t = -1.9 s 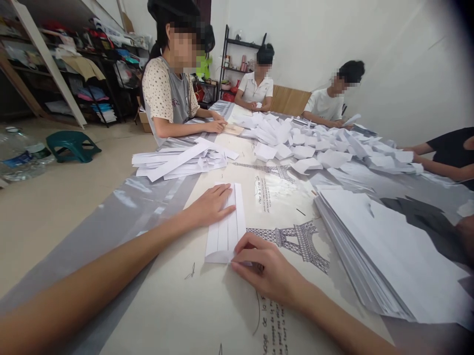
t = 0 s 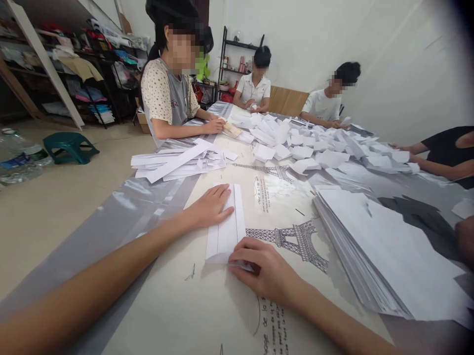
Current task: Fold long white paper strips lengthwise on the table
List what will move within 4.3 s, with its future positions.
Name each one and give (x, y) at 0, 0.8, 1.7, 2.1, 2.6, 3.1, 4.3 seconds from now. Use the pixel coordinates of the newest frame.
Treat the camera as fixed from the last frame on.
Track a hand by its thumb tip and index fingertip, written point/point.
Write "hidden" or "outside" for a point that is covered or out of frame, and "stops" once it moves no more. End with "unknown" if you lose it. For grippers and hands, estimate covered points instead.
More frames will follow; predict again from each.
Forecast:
left hand: (233, 208)/(233, 193) (234, 208)/(234, 193) (233, 208)/(232, 194) (234, 208)/(233, 193) (233, 208)/(233, 193) (233, 208)/(233, 193) (235, 223)/(237, 223)
right hand: (235, 265)/(230, 266) (232, 262)/(234, 272) (234, 258)/(234, 254) (236, 258)/(245, 249) (234, 257)/(242, 251) (237, 257)/(241, 267) (234, 262)/(246, 261)

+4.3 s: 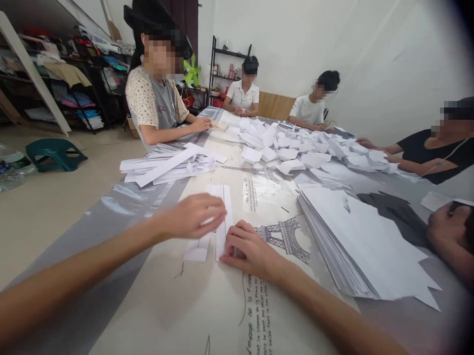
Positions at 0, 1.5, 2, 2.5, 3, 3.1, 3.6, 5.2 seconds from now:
folded white paper strip: (224, 223) (221, 220) (217, 219) (217, 218) (215, 218) (215, 219) (215, 221) (214, 228)
left hand: (221, 223)/(224, 223) (217, 271)/(227, 268) (223, 271)/(229, 261) (223, 270)/(229, 261) (221, 270)/(228, 261) (221, 270)/(227, 264) (217, 268)/(221, 268) (188, 200)/(186, 196)
right hand: (222, 261)/(234, 259) (235, 259)/(246, 256) (239, 255)/(245, 255) (240, 255)/(245, 255) (237, 253)/(242, 254) (237, 253)/(242, 254) (237, 253)/(242, 253) (240, 249)/(243, 253)

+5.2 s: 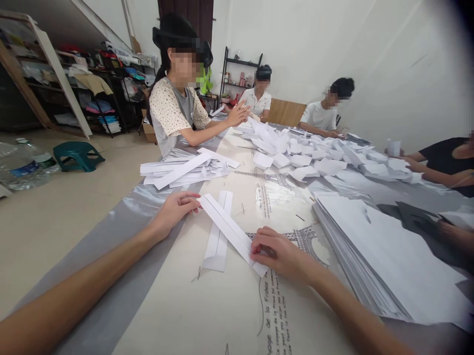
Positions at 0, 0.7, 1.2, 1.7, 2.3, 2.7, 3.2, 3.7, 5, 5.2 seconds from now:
folded white paper strip: (231, 232) (188, 173) (182, 174) (184, 168) (184, 168) (184, 168) (184, 168) (184, 168) hidden hidden
long white paper sheet: hidden hidden hidden hidden (379, 246) (383, 247) (385, 246) (378, 246) (247, 239) (241, 241)
left hand: (204, 202)/(201, 199) (162, 173)/(162, 180) (162, 185)/(159, 199) unknown
right hand: (255, 255)/(258, 259) (271, 224)/(268, 225) (265, 230)/(262, 231) (283, 220)/(279, 209) (340, 222)/(339, 224) (343, 224)/(338, 231) (343, 221)/(337, 229) (354, 216)/(346, 222) (251, 232)/(241, 208) (252, 229)/(235, 217)

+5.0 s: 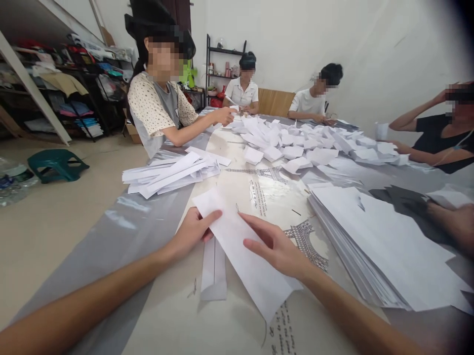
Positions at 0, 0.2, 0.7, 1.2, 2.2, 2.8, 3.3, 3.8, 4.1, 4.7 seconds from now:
long white paper sheet: (243, 247) (237, 249) (244, 248) (243, 254) (246, 257) (256, 267) (252, 262) (258, 272) (258, 270) (242, 259)
left hand: (223, 212)/(209, 231) (220, 212)/(219, 228) (226, 213)/(221, 228) (226, 214)/(219, 231) (225, 213)/(220, 226) (226, 220)/(215, 232) (221, 212)/(211, 223) (233, 225)/(226, 235) (233, 223)/(218, 235) (226, 221)/(220, 230)
right hand: (246, 239)/(235, 213) (248, 236)/(228, 224) (241, 247)/(233, 223) (238, 254)/(235, 242) (242, 245)/(246, 260) (244, 242)/(249, 254) (246, 240)/(250, 252) (241, 238)/(244, 251) (241, 236)/(245, 251) (239, 239)/(247, 253)

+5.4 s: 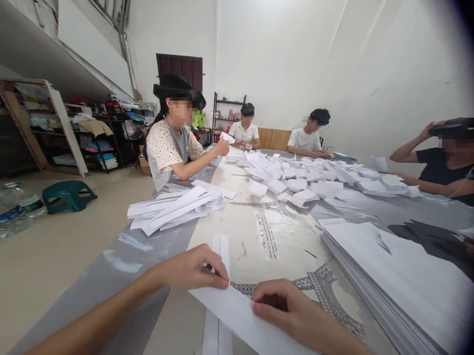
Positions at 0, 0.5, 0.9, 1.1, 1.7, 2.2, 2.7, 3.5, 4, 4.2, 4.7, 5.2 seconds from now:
long white paper sheet: (250, 319) (249, 308) (239, 295) (231, 283) (223, 284) (229, 284) (230, 294) (227, 294) (221, 309) (220, 312) (223, 317) (223, 323)
left hand: (228, 287)/(229, 292) (225, 278)/(221, 285) (227, 278)/(219, 289) (226, 271)/(216, 282) (231, 273)/(212, 282) (238, 268)/(223, 282) (247, 270)/(227, 284) (244, 265)/(235, 283) (245, 268)/(226, 284) (245, 269)/(227, 285) (247, 266)/(234, 286) (248, 264)/(230, 280)
right hand: (251, 306)/(257, 321) (261, 307)/(259, 312) (266, 314)/(257, 302) (271, 304)/(264, 292) (264, 285)/(257, 258) (271, 260)/(268, 247) (274, 254)/(278, 269) (273, 260)/(273, 269) (267, 267)/(264, 272) (266, 269)/(265, 276) (263, 271)/(266, 282) (262, 272)/(266, 284)

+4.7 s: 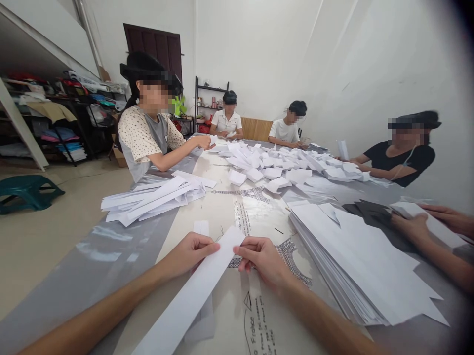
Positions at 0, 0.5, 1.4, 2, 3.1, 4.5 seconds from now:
folded white paper strip: (206, 308) (206, 308) (213, 305) (232, 279) (234, 273) (234, 273)
long white paper sheet: (199, 288) (198, 293) (198, 294) (216, 277) (221, 264) (227, 269)
left hand: (220, 246)/(210, 263) (221, 244)/(206, 259) (221, 239)/(217, 253) (211, 222)/(207, 240) (214, 212)/(212, 225) (211, 210)/(206, 225)
right hand: (234, 247)/(237, 257) (233, 248)/(237, 258) (228, 239)/(229, 249) (219, 217)/(220, 227) (222, 213)/(228, 228) (221, 215)/(227, 228)

